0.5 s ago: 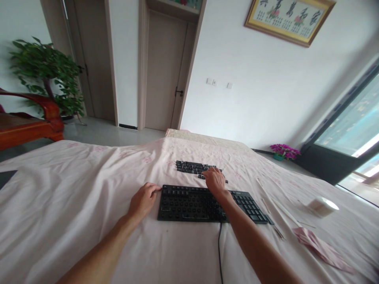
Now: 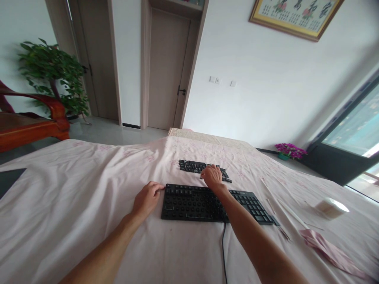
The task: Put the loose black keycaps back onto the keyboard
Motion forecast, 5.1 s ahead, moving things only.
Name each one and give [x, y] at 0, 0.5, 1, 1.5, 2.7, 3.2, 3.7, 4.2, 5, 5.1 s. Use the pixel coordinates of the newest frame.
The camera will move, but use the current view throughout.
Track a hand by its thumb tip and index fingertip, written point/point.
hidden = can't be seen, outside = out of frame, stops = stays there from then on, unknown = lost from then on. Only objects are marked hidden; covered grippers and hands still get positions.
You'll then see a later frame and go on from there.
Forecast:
black keycap: [202, 177] [197, 179] [197, 178] [194, 190] stops
right hand: [202, 175]/[202, 177] [198, 180]/[197, 178] [198, 180]/[196, 178] [196, 193]/[193, 191] [196, 194]/[193, 193] [196, 194]/[193, 193] [195, 193]/[193, 193] [197, 194]/[194, 194] [202, 202]/[193, 192] [203, 199]/[193, 191]

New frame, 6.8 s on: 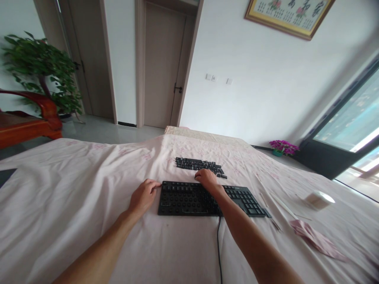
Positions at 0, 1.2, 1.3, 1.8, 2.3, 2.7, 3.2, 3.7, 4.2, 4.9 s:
black keycap: [196, 177] [194, 187] [194, 188] [194, 188] [195, 188] [196, 189] hidden hidden hidden hidden
black keycap: hidden [206, 174] [206, 174] [206, 174] [206, 174] [206, 174] [206, 174] [206, 173] [198, 177] [197, 177]
right hand: [197, 178]/[196, 178] [197, 190]/[194, 189] [197, 190]/[194, 189] [197, 190]/[194, 192] [202, 197]/[193, 190] [203, 196]/[194, 190] [210, 183]/[205, 180] [208, 170]/[207, 174] [199, 176]/[199, 176] [199, 176]/[198, 177]

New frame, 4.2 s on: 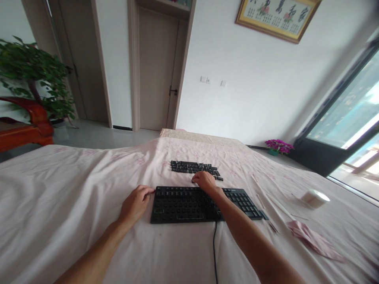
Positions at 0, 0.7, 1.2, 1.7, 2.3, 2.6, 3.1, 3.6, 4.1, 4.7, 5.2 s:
black keycap: [193, 181] [193, 180] [196, 193] [195, 193] [195, 192] [195, 192] hidden hidden hidden hidden hidden
black keycap: hidden hidden [204, 178] [204, 178] [204, 178] [204, 178] [204, 178] [204, 178] [201, 178] [200, 180] [202, 193]
right hand: [195, 179]/[194, 179] [194, 180]/[194, 180] [196, 193]/[195, 192] [196, 194]/[196, 196] [197, 196]/[196, 198] [200, 200]/[194, 195] [202, 195]/[196, 195] [207, 174]/[205, 177] [202, 179]/[201, 178] [201, 180]/[200, 179] [203, 193]/[200, 190]

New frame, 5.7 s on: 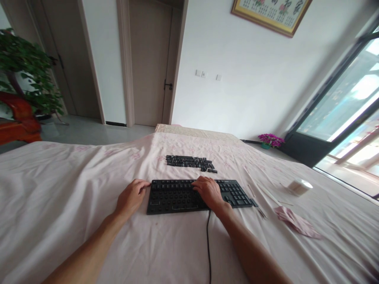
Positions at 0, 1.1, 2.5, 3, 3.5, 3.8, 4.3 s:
black wired keyboard: [198, 195] [198, 195] [199, 196] [191, 197] stops
left hand: [143, 188]/[150, 185] [143, 188]/[150, 185] [149, 186]/[152, 181] [145, 183]/[145, 179] [172, 200]/[172, 181] [175, 203]/[174, 183] [188, 204]/[190, 186]
right hand: [194, 187]/[192, 186] [195, 185]/[194, 189] [233, 182]/[231, 180] [229, 182]/[229, 182] [222, 182]/[223, 176] [219, 184]/[219, 177] [219, 184]/[219, 177]

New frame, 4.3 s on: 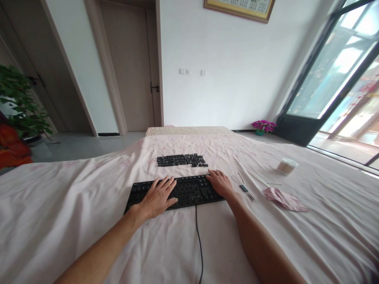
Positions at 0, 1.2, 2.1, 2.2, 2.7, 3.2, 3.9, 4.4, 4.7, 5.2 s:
black keycap: hidden hidden hidden [194, 165] [194, 165] [192, 165] [187, 168] [186, 168] [181, 172] [180, 181]
left hand: [177, 200]/[178, 183] [214, 206]/[213, 189] [158, 184]/[160, 182] [144, 182]/[145, 177] [135, 184]/[138, 180] stops
right hand: [208, 176]/[209, 170] [219, 184]/[210, 173] [217, 177]/[212, 171] [215, 175]/[212, 171] [198, 164]/[197, 164] [193, 164]/[192, 166] [187, 168]/[186, 167] [187, 168]/[185, 168] [181, 172]/[180, 170] [180, 182]/[179, 182]

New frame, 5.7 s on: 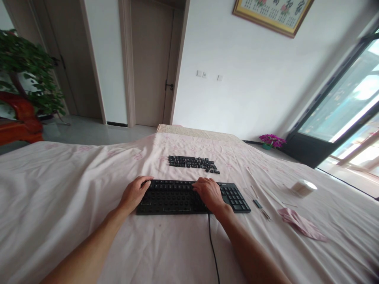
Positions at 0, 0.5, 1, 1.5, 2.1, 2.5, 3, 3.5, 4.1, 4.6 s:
right hand: [194, 187]/[193, 188] [195, 187]/[193, 187] [195, 187]/[193, 186] [194, 187]/[193, 187] [197, 190]/[195, 192] [198, 192]/[194, 193] [214, 170]/[211, 169] [208, 169]/[207, 171] [202, 173]/[200, 173] [201, 174]/[200, 173]

